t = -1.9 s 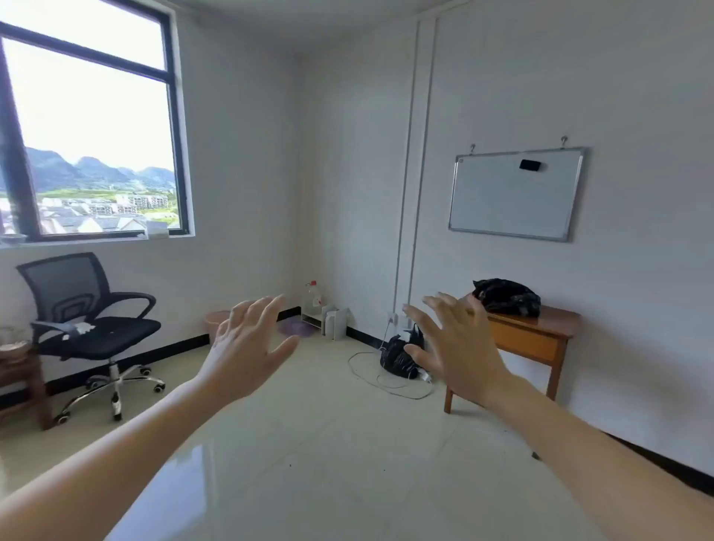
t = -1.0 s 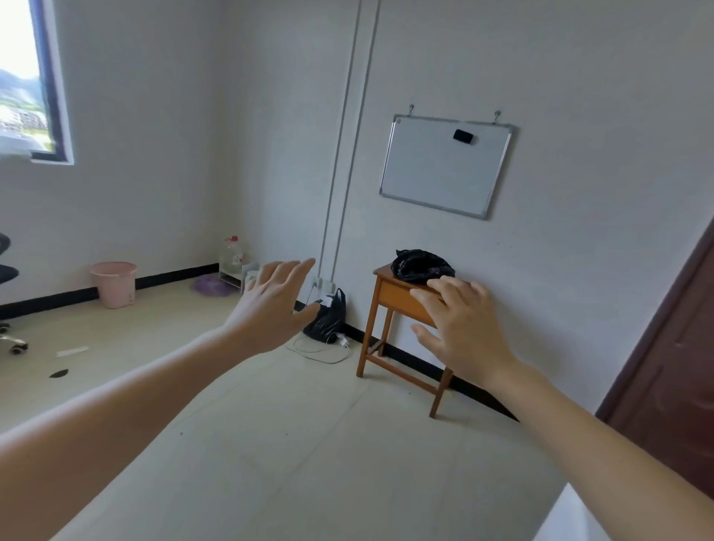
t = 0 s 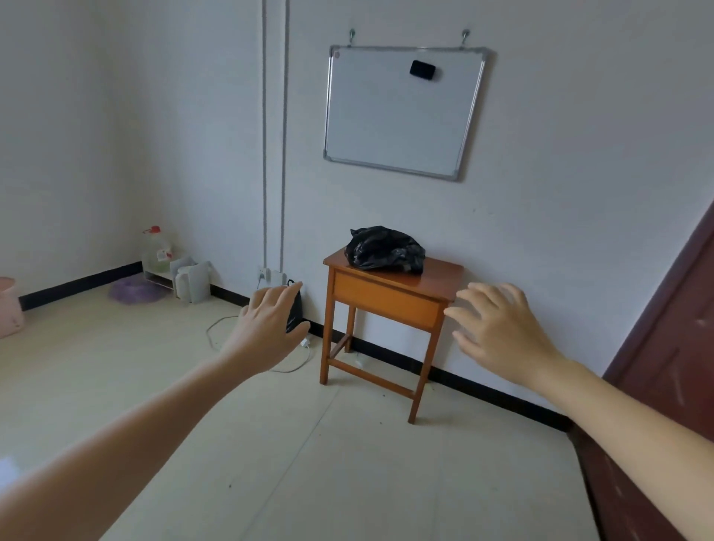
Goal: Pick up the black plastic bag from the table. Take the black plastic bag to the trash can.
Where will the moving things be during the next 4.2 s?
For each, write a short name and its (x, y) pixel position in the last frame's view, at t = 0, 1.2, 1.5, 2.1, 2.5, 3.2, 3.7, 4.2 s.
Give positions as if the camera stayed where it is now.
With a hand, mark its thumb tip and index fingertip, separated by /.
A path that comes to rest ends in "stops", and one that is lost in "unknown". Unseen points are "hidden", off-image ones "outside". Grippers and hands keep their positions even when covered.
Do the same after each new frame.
black plastic bag: (385, 250) (385, 250) (385, 250) (385, 250) (385, 248) (393, 268) (379, 273) (307, 305)
left hand: (308, 317)/(297, 276) (372, 244)/(365, 231) (374, 228)/(367, 217) (357, 239)/(349, 235) (368, 236)/(365, 234) (382, 260)/(374, 259) (379, 271)/(361, 262) (306, 304)/(289, 305)
right hand: (458, 328)/(456, 316) (427, 272)/(423, 260) (421, 235)/(418, 230) (396, 250)/(394, 248) (413, 248)/(420, 245) (406, 259)/(414, 253) (391, 261)/(386, 260) (317, 286)/(307, 283)

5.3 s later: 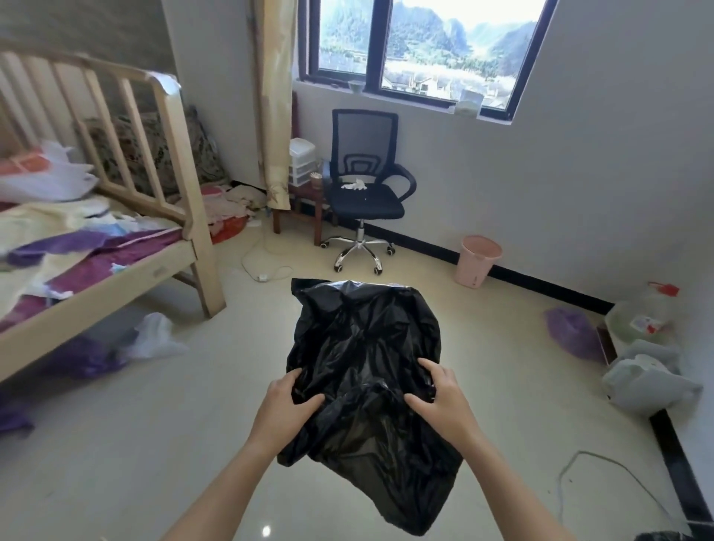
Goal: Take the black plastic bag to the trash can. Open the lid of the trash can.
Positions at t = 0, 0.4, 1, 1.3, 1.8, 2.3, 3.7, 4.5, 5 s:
black plastic bag: (368, 396) (363, 304) (435, 253) (436, 235) (454, 217) (490, 217) (473, 276) (465, 284) (465, 284)
left hand: (325, 394)/(302, 366) (325, 288)/(317, 278) (408, 234)/(403, 230) (411, 221)/(406, 219) (436, 207)/(433, 207) (474, 206)/(469, 206) (460, 270)/(455, 271) (453, 250)/(453, 252) (468, 245)/(463, 245)
right hand: (404, 394)/(418, 357) (394, 306)/(406, 286) (464, 249)/(473, 240) (463, 232)/(469, 225) (474, 218)/(480, 214) (514, 215)/(518, 213) (487, 279)/(486, 278) (498, 264)/(497, 264) (476, 262)/(477, 256)

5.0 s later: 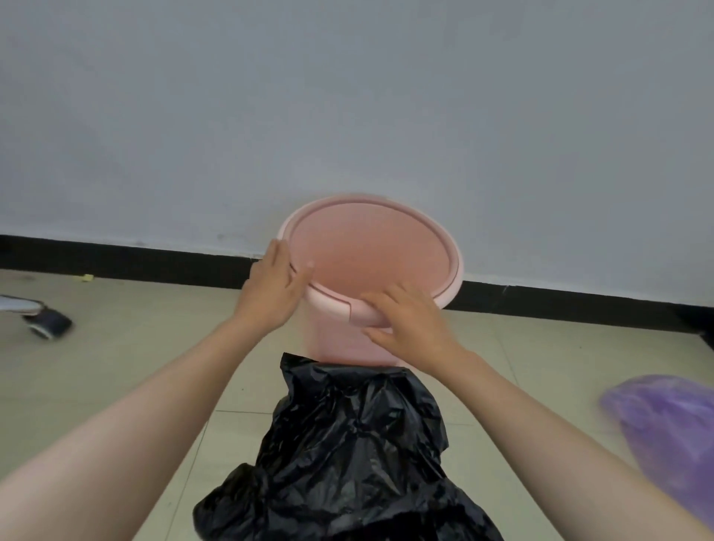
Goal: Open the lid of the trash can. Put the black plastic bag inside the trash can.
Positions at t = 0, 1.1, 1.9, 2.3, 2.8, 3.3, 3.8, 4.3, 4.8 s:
black plastic bag: (351, 455) (351, 455) (351, 455) (351, 455) (351, 455) (351, 455) (351, 455) outside outside
pink trash can: (366, 279) (365, 284) (360, 274) (354, 276) (351, 276) (309, 300) (297, 317) (260, 236) (260, 236)
pink ring-shaped trash can lid: (370, 254) (355, 201) (389, 110) (394, 126) (389, 125) (400, 123) (396, 131) stops
left hand: (309, 258)/(292, 257) (315, 279)/(287, 234) (310, 273)/(281, 228) (310, 269)/(281, 231) (309, 269)/(282, 250) (258, 287)/(257, 273) (229, 257)/(248, 275) (290, 418)/(275, 392) (317, 434)/(341, 420)
right hand: (368, 335)/(365, 301) (384, 217)/(382, 195) (404, 136)/(421, 84) (419, 167)/(429, 114) (426, 122)/(419, 92) (434, 163)/(426, 134) (466, 251)/(461, 227) (402, 427)/(404, 403) (429, 419)/(422, 415)

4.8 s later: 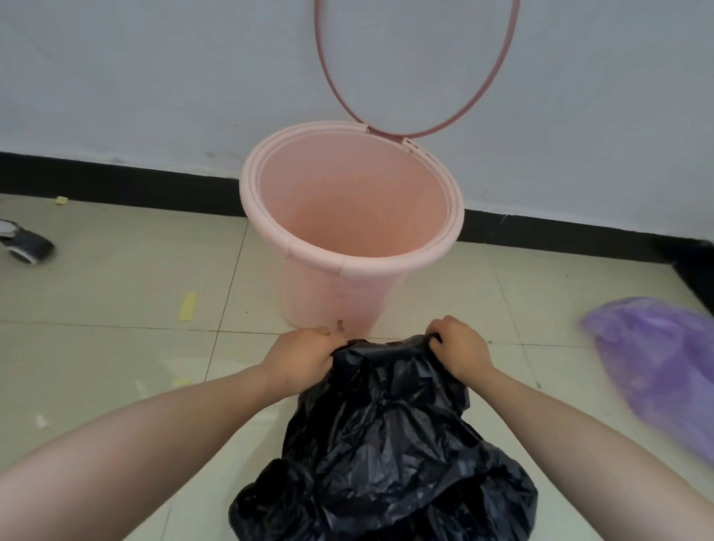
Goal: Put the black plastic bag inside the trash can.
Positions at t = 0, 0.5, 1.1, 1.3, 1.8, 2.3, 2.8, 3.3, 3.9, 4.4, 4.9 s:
black plastic bag: (385, 446) (549, 298) (409, 263) (434, 272) (405, 278) (390, 254) (410, 269) (408, 260) (406, 227) (408, 220) (382, 181)
left hand: (332, 345)/(352, 334) (498, 223)/(512, 214) (290, 121)/(275, 88) (343, 171)/(327, 132) (333, 221)/(307, 218) (354, 155)/(349, 137) (403, 263)/(401, 205) (420, 176)/(422, 165) (449, 155)/(429, 110) (342, 287)/(388, 201) (276, 179)/(295, 114)
right hand: (434, 332)/(427, 330) (664, 184)/(654, 167) (369, 170)/(364, 176) (356, 223)/(351, 238) (454, 187)/(468, 172) (441, 180)/(420, 181) (452, 196)/(436, 179) (463, 194)/(436, 194) (495, 161)/(496, 153) (444, 205)/(413, 172) (412, 178)/(416, 139)

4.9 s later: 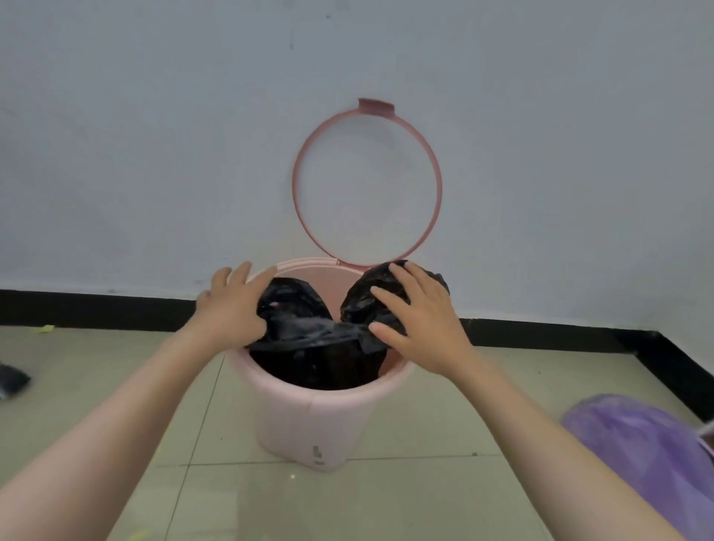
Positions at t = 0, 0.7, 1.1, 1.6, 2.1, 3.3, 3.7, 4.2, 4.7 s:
black plastic bag: (340, 331) (346, 336) (348, 347) (356, 367) (345, 365) (308, 406) (294, 389) (292, 390) (312, 409)
left hand: (254, 320)/(273, 265) (314, 367)/(307, 372) (279, 389)/(261, 408) (343, 401)/(347, 370) (339, 411)/(347, 348) (219, 319)/(237, 316) (177, 311)/(193, 319) (208, 386)/(165, 364) (213, 483)/(205, 441)
right hand: (368, 319)/(372, 282) (389, 363)/(379, 364) (408, 373)/(406, 378) (409, 411)/(419, 424) (369, 351)/(370, 318) (388, 400)/(390, 356) (388, 402)/(390, 359) (387, 396)/(389, 355) (397, 392)/(397, 356)

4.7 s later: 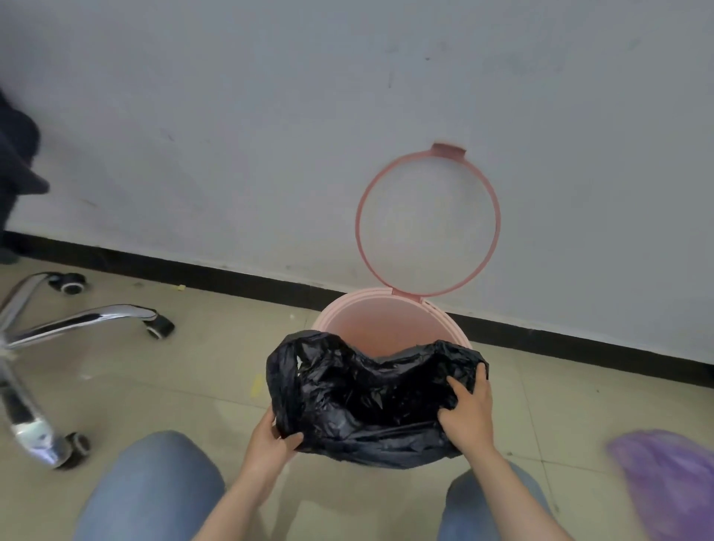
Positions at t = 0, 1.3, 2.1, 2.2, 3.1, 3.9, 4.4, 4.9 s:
black plastic bag: (374, 402) (371, 419) (361, 407) (360, 405) (359, 392) stops
left hand: (302, 440)/(296, 408) (299, 346)/(289, 332) (296, 329)/(297, 353) (299, 320)/(293, 349) (311, 307)/(312, 310) (353, 325)/(344, 291) (360, 325)/(336, 310) (325, 369)/(296, 321)
right hand: (444, 403)/(449, 371) (429, 388)/(436, 389) (425, 347)/(438, 325) (424, 344)/(439, 326) (409, 344)/(427, 326) (401, 345)/(422, 325) (404, 337)/(420, 320) (405, 334)/(428, 343)

